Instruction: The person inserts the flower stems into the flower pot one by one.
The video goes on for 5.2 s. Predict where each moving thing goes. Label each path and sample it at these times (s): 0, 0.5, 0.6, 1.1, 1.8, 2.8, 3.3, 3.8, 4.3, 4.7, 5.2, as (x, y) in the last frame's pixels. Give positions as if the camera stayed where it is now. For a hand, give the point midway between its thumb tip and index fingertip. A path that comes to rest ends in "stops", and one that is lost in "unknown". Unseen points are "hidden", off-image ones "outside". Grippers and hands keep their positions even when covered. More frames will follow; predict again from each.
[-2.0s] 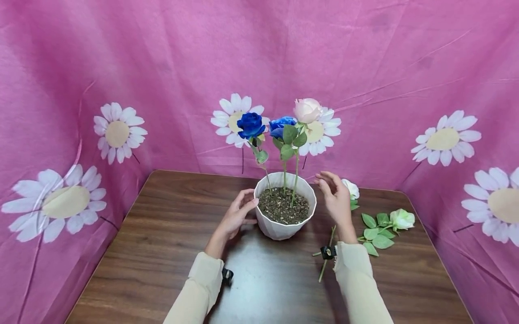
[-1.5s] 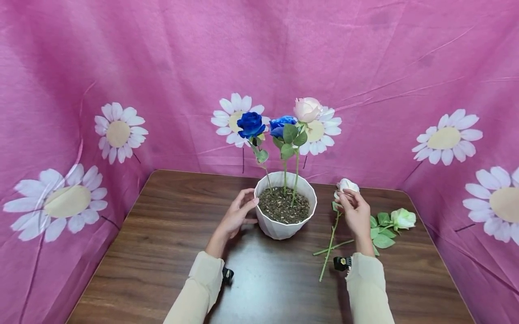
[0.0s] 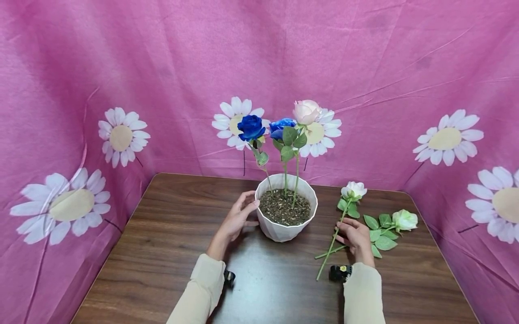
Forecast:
white rose: (341, 221) (347, 213) (349, 211) (356, 204) (360, 195) (368, 180) (360, 171) (346, 168) (331, 163) (319, 159) (301, 159)
right hand: (347, 224) (352, 217) (353, 214) (357, 208) (363, 196) (373, 179) (361, 174) (342, 172) (324, 170) (314, 170) (299, 171)

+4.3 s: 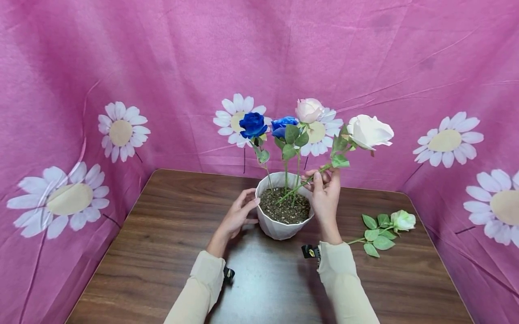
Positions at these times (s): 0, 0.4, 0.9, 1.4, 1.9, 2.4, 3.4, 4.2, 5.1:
white rose: (334, 162) (322, 158) (304, 158) (287, 157) (283, 155) (279, 158) (290, 155) stops
right hand: (325, 170) (315, 169) (300, 170) (287, 170) (283, 169) (281, 172) (293, 171) (347, 192) (367, 237)

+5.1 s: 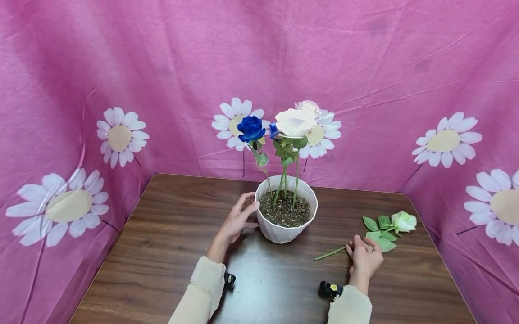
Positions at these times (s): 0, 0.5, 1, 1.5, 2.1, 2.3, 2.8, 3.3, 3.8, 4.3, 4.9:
light green rose: (371, 238) (371, 238) (371, 238) (368, 235) (380, 220) (382, 216) (393, 209) (396, 200) (399, 191) (398, 176) (391, 164)
right hand: (368, 239) (362, 243) (358, 245) (362, 240) (370, 226) (371, 223) (375, 215) (378, 207) (383, 195) (382, 181) (372, 171)

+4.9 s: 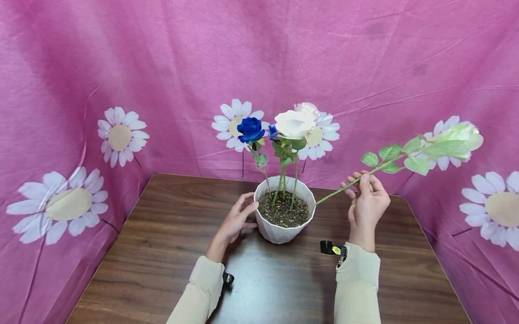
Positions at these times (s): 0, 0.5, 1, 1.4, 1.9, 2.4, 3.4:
light green rose: (388, 165) (361, 155) (337, 153) (324, 152) (317, 155) (310, 160) (302, 163)
right hand: (370, 172) (342, 171) (319, 178) (309, 182) (302, 185) (300, 190) (295, 192)

